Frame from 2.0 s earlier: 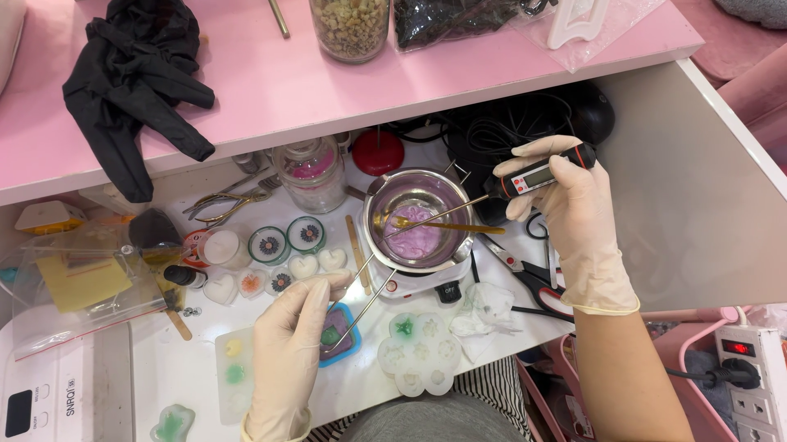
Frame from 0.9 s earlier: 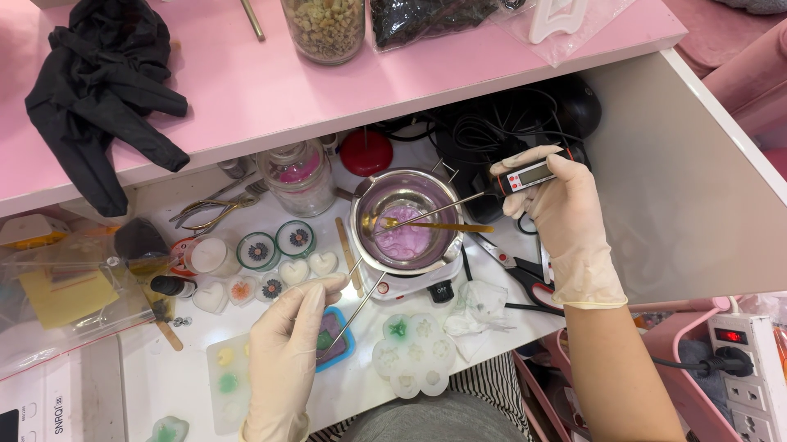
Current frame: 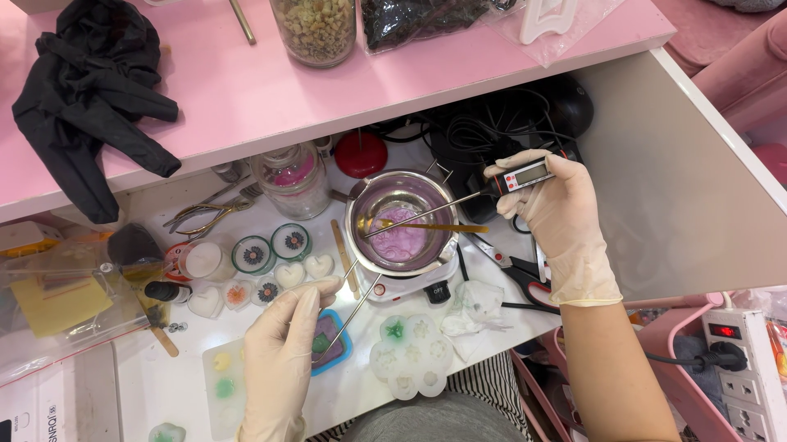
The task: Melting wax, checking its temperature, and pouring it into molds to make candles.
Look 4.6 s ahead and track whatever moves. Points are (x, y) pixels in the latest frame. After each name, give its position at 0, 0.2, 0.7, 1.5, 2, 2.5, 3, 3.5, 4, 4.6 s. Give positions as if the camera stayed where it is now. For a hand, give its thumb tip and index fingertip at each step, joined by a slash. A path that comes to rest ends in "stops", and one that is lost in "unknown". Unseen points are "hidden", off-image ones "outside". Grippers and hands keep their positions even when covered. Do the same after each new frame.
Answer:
digital probe thermometer: (521, 177) (522, 177) (531, 183) (545, 178) (542, 187) (542, 187) (534, 189) (549, 198) (551, 196) (564, 190)
black thermometer battery cap: hidden hidden hidden (591, 158) (592, 168) (592, 168) (579, 173) (596, 179) (599, 181) (606, 178)
right hand: (554, 155)/(510, 161) (547, 157)/(509, 164) (557, 163)/(522, 167) (577, 160)/(530, 163) (570, 166)/(531, 172) (571, 169)/(529, 173) (564, 174)/(520, 174) (575, 182)/(537, 186) (576, 182)/(542, 184) (595, 178)/(559, 175)

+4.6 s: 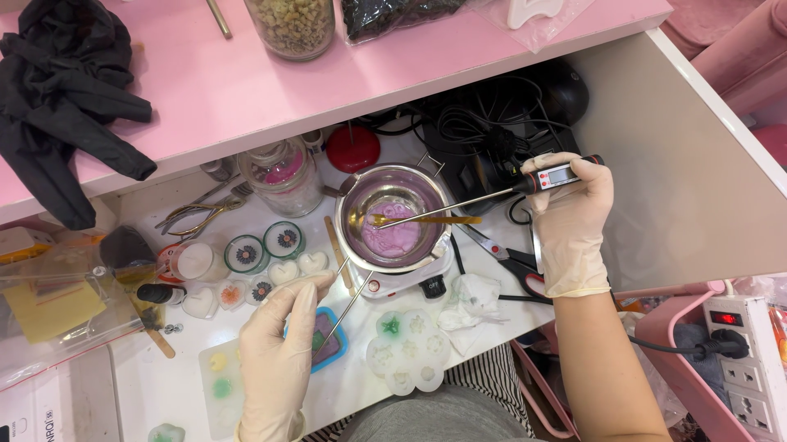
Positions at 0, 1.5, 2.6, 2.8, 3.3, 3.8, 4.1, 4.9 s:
digital probe thermometer: (555, 177) (574, 187) (683, 316) (746, 317) (444, 248) (336, 274) (319, 293) (317, 274)
black thermometer battery cap: (596, 163) (630, 180) (757, 320) (766, 319) (499, 218) (382, 258) (360, 270) hidden
left hand: (312, 294)/(323, 279) (460, 372)/(457, 362) (490, 341)/(482, 314) (491, 343)/(481, 324) (382, 280)/(400, 238) (353, 388)/(330, 358) (314, 324)/(280, 276) (309, 308)/(281, 265)
right hand: (586, 163)/(549, 162) (607, 172)/(567, 176) (712, 298)/(683, 308) outside/(767, 323) (491, 235)/(435, 226) (378, 270)/(351, 233) (366, 265)/(341, 245) (344, 247)/(341, 239)

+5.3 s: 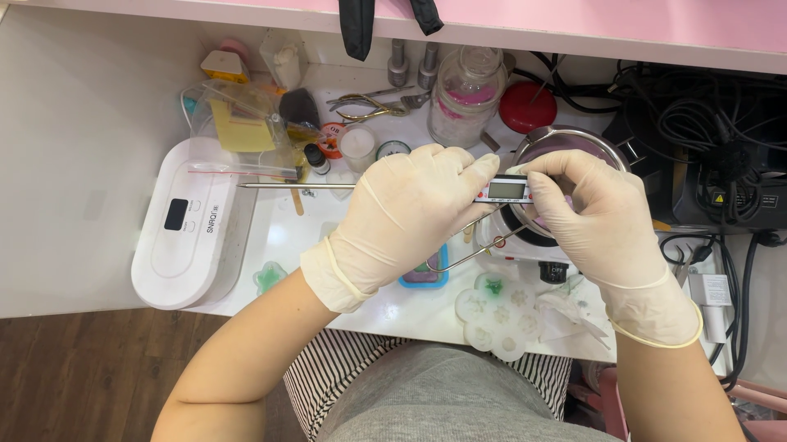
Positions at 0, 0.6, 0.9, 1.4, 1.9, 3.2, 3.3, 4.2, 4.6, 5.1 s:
digital probe thermometer: (500, 189) (498, 192) (498, 193) (500, 190) (504, 191) (505, 190) (505, 192) (440, 228) (387, 228) (329, 210)
black thermometer battery cap: hidden hidden hidden hidden hidden hidden (563, 186) (501, 228) (450, 213) (391, 200)
left hand: (486, 211)/(492, 157) (486, 212)/(489, 161) (486, 211)/(491, 161) (487, 209)/(493, 158) (490, 215)/(497, 160) (483, 206)/(498, 158) (485, 205)/(497, 161) (440, 257)/(437, 194) (383, 251)/(365, 192) (325, 237)/(300, 187)
right hand: (529, 180)/(528, 173) (524, 183)/(525, 172) (525, 185)/(524, 173) (527, 181)/(527, 171) (534, 182)/(533, 174) (542, 179)/(532, 170) (537, 188)/(530, 171) (470, 254)/(499, 194) (436, 237)/(436, 189) (373, 188)/(370, 176)

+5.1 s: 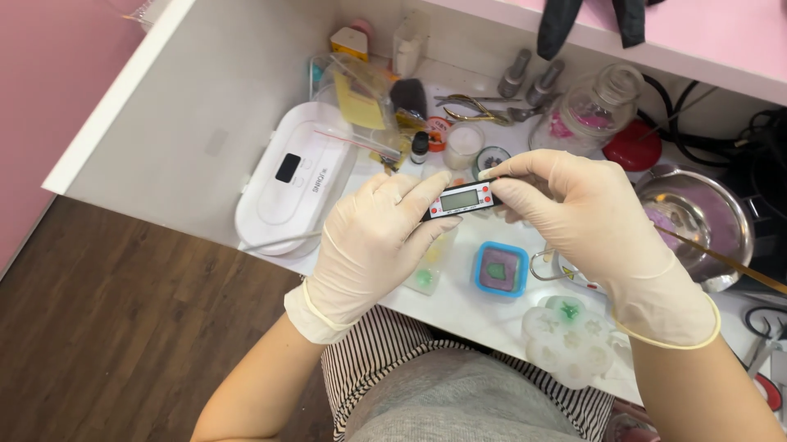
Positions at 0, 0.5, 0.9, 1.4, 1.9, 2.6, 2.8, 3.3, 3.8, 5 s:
digital probe thermometer: (456, 201) (434, 199) (446, 208) (454, 214) (465, 191) (465, 212) (457, 214) (464, 204) (460, 197) (452, 201)
black thermometer battery cap: (535, 206) (481, 181) (504, 177) (551, 210) (566, 208) (593, 228) (595, 226) (601, 221) (567, 218) hidden
silver button battery: hidden hidden hidden (508, 213) (527, 188) (555, 222) hidden hidden hidden (496, 178)
left hand: (450, 225)/(446, 173) (430, 225)/(430, 200) (435, 219)/(437, 214) (446, 234)/(462, 199) (448, 215)/(450, 151) (472, 239)/(462, 178) (470, 238)/(452, 177) (475, 232)/(456, 173) (475, 226)/(452, 169) (462, 231)/(454, 182)
right hand: (502, 191)/(496, 179) (484, 212)/(470, 171) (485, 203)/(476, 155) (563, 169)/(503, 170) (521, 202)/(510, 172) (535, 233)/(561, 193) (544, 236)/(563, 194) (533, 210)/(548, 191) (519, 201)/(521, 176) (593, 156)/(582, 138)

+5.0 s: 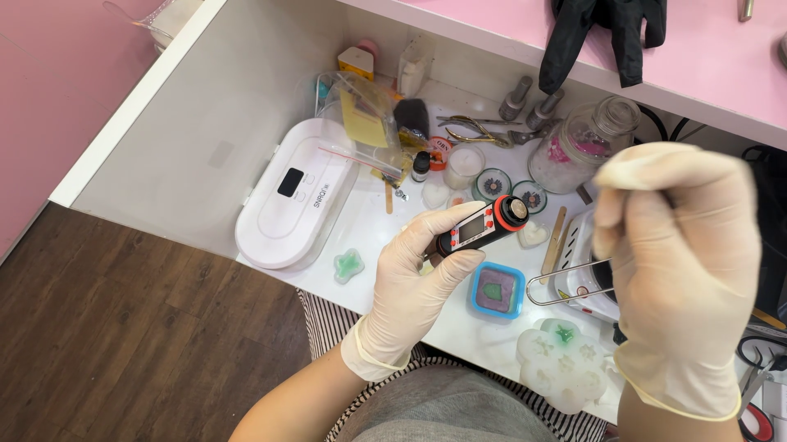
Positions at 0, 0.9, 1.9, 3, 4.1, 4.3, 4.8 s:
digital probe thermometer: (472, 228) (481, 230) (482, 223) (476, 228) (482, 222) (491, 229) (544, 247)
black thermometer battery cap: hidden (554, 201) (539, 212) (532, 222) hidden hidden (599, 252)
left hand: (482, 259)/(475, 210) (490, 259)/(484, 211) (483, 253)/(478, 202) (467, 252)/(466, 197) (464, 241)/(468, 190) (477, 248)/(478, 191) (508, 254)/(518, 210)
right hand: (620, 196)/(612, 180) (573, 210)/(559, 178) (545, 231)/(531, 191) (533, 225)/(526, 210) (531, 212)/(517, 223) (529, 220)/(506, 204) (610, 235)/(553, 223)

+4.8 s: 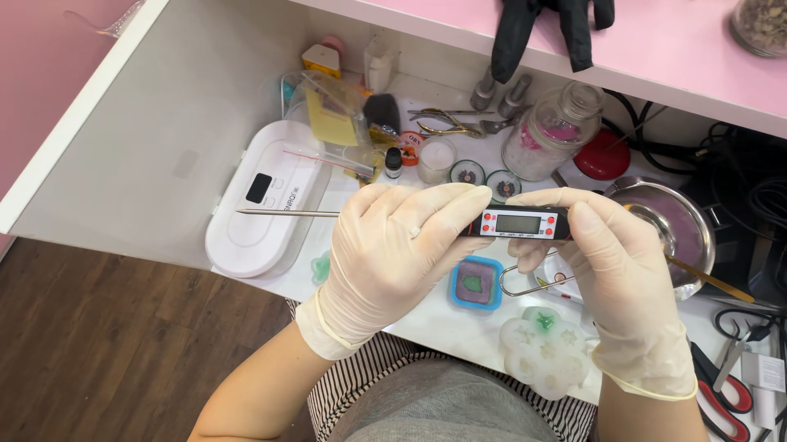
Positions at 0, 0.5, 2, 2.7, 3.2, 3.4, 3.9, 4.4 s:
digital probe thermometer: (514, 223) (527, 230) (537, 240) (725, 294) (738, 308) (742, 312) outside outside
black thermometer battery cap: (567, 223) (580, 232) hidden outside outside outside outside outside
left hand: (479, 233)/(479, 186) (488, 244)/(501, 204) (487, 247)/(508, 211) (518, 264)/(517, 251) (538, 289)/(529, 223) (542, 294)/(529, 243) (533, 287)/(523, 263) (535, 293)/(530, 265)
right hand: (579, 206)/(526, 200) (597, 208)/(535, 214) (600, 230)/(547, 217) (761, 320)/(746, 276) (775, 337)/(757, 295) (782, 344)/(765, 298) outside outside

